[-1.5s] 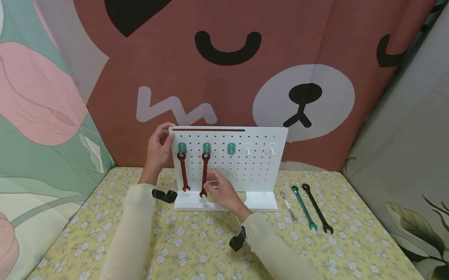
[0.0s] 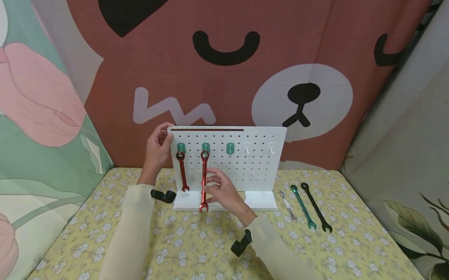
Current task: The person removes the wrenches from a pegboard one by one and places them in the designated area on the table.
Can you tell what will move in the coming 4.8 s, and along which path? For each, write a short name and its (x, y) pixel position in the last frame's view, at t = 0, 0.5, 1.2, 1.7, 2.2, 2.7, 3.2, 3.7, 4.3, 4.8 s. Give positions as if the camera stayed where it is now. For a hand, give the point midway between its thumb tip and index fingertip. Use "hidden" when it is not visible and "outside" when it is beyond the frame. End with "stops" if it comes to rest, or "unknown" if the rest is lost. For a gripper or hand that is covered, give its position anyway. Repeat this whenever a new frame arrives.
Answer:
red combination wrench: (204, 181) (206, 181) (226, 193) (252, 202) (278, 207) (306, 207) (325, 206) (331, 206) stops
right hand: (205, 178) (207, 178) (225, 190) (252, 198) (279, 202) (308, 202) (327, 202) (332, 202) stops

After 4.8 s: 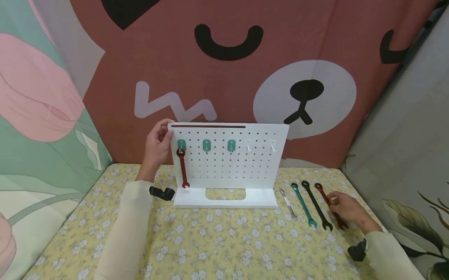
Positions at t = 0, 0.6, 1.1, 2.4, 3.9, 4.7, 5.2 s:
right hand: (331, 202) (329, 195) (305, 188) (229, 184) (184, 172) stops

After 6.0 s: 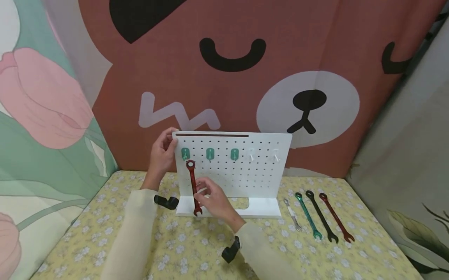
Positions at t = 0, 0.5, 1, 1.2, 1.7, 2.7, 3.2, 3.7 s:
red combination wrench: (194, 187) (228, 201) (272, 211) (288, 212) (321, 212) (346, 215) stops
right hand: (195, 188) (229, 202) (273, 210) (290, 211) (323, 210) (349, 212) (351, 215) unknown

